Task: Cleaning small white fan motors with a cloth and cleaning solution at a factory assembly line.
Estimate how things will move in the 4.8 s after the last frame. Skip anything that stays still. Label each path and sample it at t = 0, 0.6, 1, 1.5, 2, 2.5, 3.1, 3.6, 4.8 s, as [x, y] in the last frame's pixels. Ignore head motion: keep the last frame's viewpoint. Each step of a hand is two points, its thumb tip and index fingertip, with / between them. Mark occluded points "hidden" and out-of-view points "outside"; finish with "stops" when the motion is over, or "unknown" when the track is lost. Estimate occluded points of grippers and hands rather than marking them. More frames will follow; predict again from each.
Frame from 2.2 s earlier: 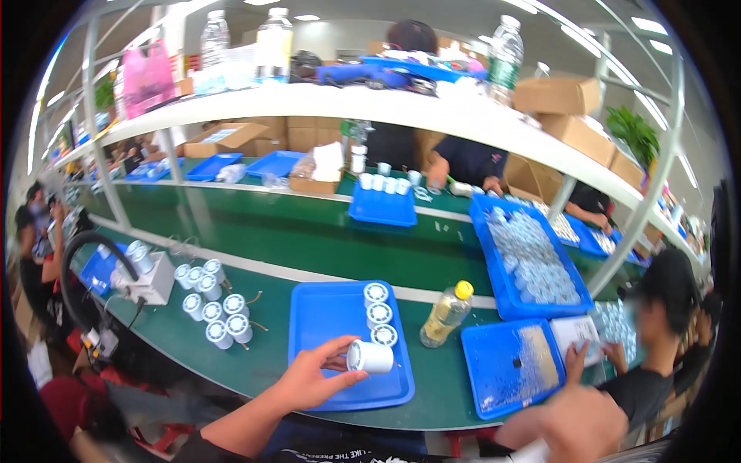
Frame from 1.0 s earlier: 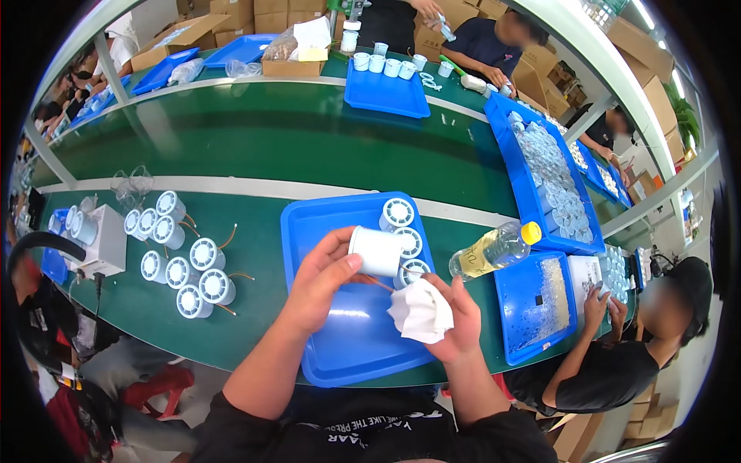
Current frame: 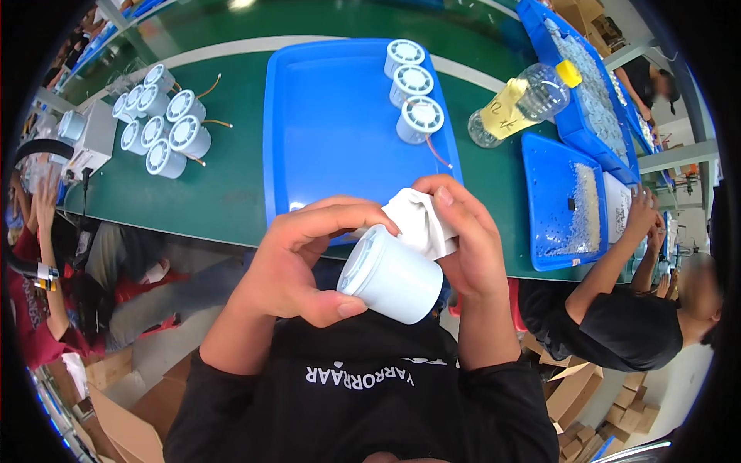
small white fan motor: [390, 275] [338, 237] [345, 221] [354, 245] [338, 243] [355, 237] [369, 232] [360, 234] [380, 235]
white cleaning cloth: [419, 222] [411, 223] [444, 193] [361, 191] [340, 200] [357, 218] [434, 211] [397, 262] [410, 257]
left hand: [359, 314]/[387, 227] [293, 248]/[323, 197] [334, 258]/[330, 184] [358, 289]/[340, 208] [354, 267]/[334, 201] [368, 256]/[349, 194] [351, 269]/[329, 209] [336, 258]/[336, 220] [357, 272]/[356, 205]
right hand: [446, 187]/[411, 192] [428, 204]/[384, 201] [492, 177]/[445, 159] [380, 222]/[359, 197] [351, 272]/[341, 213] [361, 248]/[359, 199] [464, 178]/[429, 187] [412, 249]/[382, 236] [427, 224]/[399, 232]

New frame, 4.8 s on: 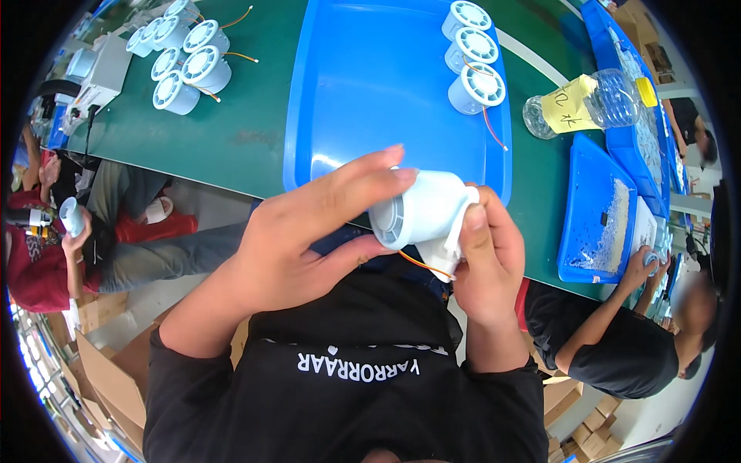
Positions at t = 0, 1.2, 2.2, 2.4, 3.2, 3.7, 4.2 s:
small white fan motor: [419, 208] [419, 199] [419, 207] [424, 209] [429, 201] [131, 95] [132, 100]
white cleaning cloth: [449, 241] [499, 209] [443, 254] [460, 243] [459, 239] [472, 214] [418, 229]
left hand: [382, 246]/[398, 167] [389, 258]/[379, 149] [372, 239]/[386, 170] [374, 243]/[401, 153] [397, 257]/[391, 151] [144, 113]/[118, 78] [135, 93]/[120, 79]
right hand: [478, 207]/[440, 208] [528, 194]/[500, 177] [469, 221]/[438, 206] [477, 225]/[450, 209] [459, 234]/[449, 215] [529, 177]/[490, 168] [461, 195]/[405, 190]

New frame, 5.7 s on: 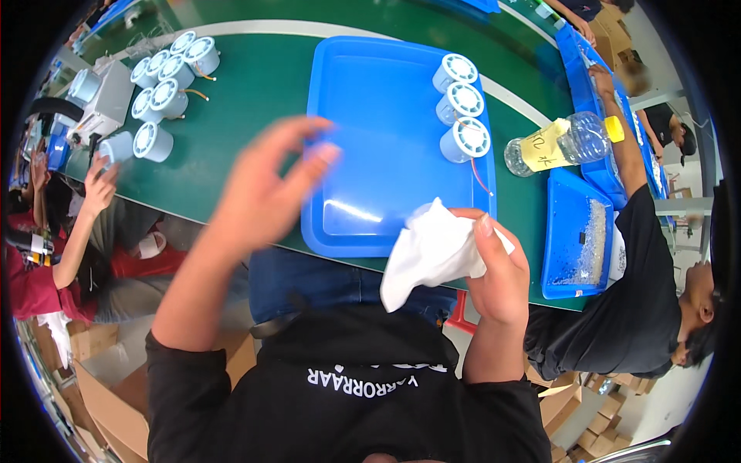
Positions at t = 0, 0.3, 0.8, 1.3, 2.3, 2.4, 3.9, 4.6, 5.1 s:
white cleaning cloth: [438, 251] [426, 255] [414, 241] [393, 249] [375, 204] [372, 203] [384, 212] [387, 213] [392, 209]
clear bottle with yellow cap and label: [560, 144] [560, 144] [560, 144] [560, 144] [497, 172] [494, 193] [584, 270] [552, 270] [536, 267]
left hand: [332, 158]/[327, 133] [411, 248]/[417, 202] [359, 178]/[378, 149] [351, 204]/[416, 201] [341, 156]/[416, 153] [339, 154]/[415, 150] [339, 153]/[433, 152] [349, 152]/[444, 152] [362, 156]/[456, 161]
right hand: [488, 213]/[442, 216] [487, 225]/[440, 214] [457, 270]/[432, 256] [436, 271]/[438, 218] [527, 216]/[546, 165] [527, 234]/[543, 177] [581, 336]/[628, 241] [546, 352]/[588, 241] [543, 345]/[573, 226]

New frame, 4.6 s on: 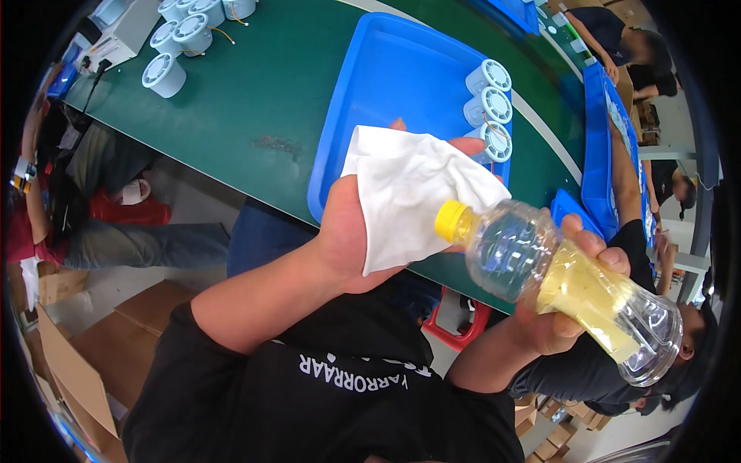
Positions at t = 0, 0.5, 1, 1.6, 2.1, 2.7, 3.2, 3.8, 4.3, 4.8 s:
white cleaning cloth: [411, 194] [416, 193] [416, 195] [397, 186] [387, 186] [415, 201] [429, 205] [440, 210] [481, 231] [497, 274]
clear bottle with yellow cap and label: [567, 284] [555, 278] [575, 276] [613, 308] [615, 172] [581, 183] stops
left hand: [390, 122]/[479, 149] [402, 130]/[488, 161] [395, 126]/[479, 154] [366, 118]/[450, 134] [357, 118]/[434, 130] [397, 128]/[462, 154] [414, 134]/[472, 164] [440, 139]/[484, 169] [492, 150]/[520, 196] [553, 227]/[519, 239]
right hand: [550, 362]/[603, 264] [550, 355]/[594, 247] [556, 333]/[599, 244] [511, 289]/[613, 240] [584, 172]/[586, 146] [587, 351]/[598, 330] unknown

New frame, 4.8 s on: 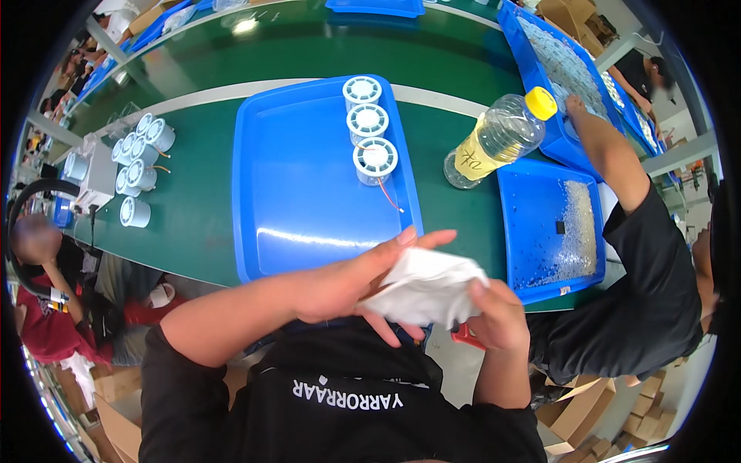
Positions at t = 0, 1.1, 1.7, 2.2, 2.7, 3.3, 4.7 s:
white cleaning cloth: [424, 287] [412, 244] [303, 263] [319, 246] [324, 262] [380, 284] [395, 279]
small white fan motor: [374, 161] [321, 271] [302, 302] [304, 294] [299, 280] [311, 279] [319, 280]
left hand: [418, 226]/[445, 241] [323, 299]/[313, 233] [323, 333]/[298, 253] [320, 322]/[302, 250] [321, 305]/[300, 237] [311, 299]/[307, 275] [313, 317]/[308, 237]
right hand: [473, 284]/[441, 273] [469, 243]/[412, 216] [327, 266]/[312, 260] [313, 280]/[317, 269] [304, 301]/[308, 265] [421, 241]/[358, 237] [358, 308]/[363, 269]

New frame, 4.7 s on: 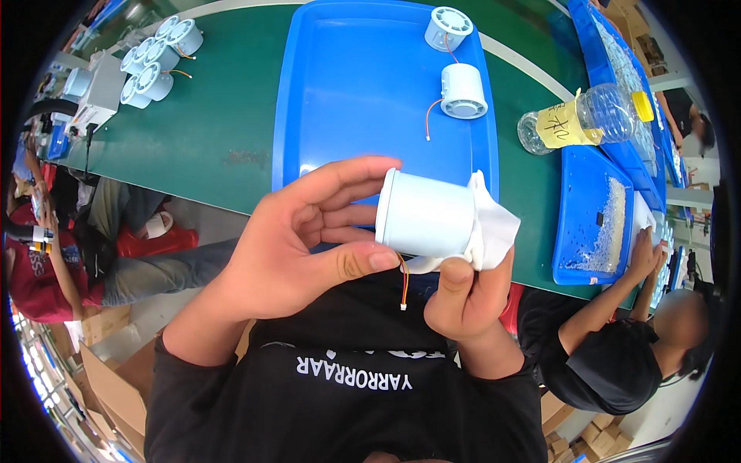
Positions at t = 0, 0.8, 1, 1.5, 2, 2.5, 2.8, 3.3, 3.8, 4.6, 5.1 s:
white cleaning cloth: [486, 229] [487, 240] [482, 228] [481, 201] [421, 171] [454, 190] [473, 191] [482, 222] [520, 225] [506, 186] [394, 195]
small white fan motor: [426, 215] [421, 222] [421, 218] [398, 195] [384, 215] [363, 204] [243, 93] [181, 76] stops
small white fan motor: [463, 91] [463, 91] [463, 91] [463, 91] [463, 91] [463, 91] [463, 91] [463, 91] [453, 129] [389, 210] [358, 228]
left hand: [394, 263]/[389, 159] [392, 235]/[400, 171] [394, 268]/[398, 164] [371, 250]/[358, 142] [339, 223]/[376, 208] [325, 217]/[330, 195] [233, 128]/[226, 70] [308, 61]/[309, 10] [453, 122]/[455, 101] [386, 254]/[378, 171] [383, 272]/[374, 191]
right hand: [438, 256]/[446, 211] [424, 262]/[434, 217] [443, 245]/[438, 212] [534, 180]/[477, 144] [445, 204]/[427, 167] [502, 174]/[451, 150] [529, 189]/[484, 160] [516, 218]/[482, 195] [545, 210]/[505, 189] [554, 186]/[504, 148] [375, 272]/[389, 211]

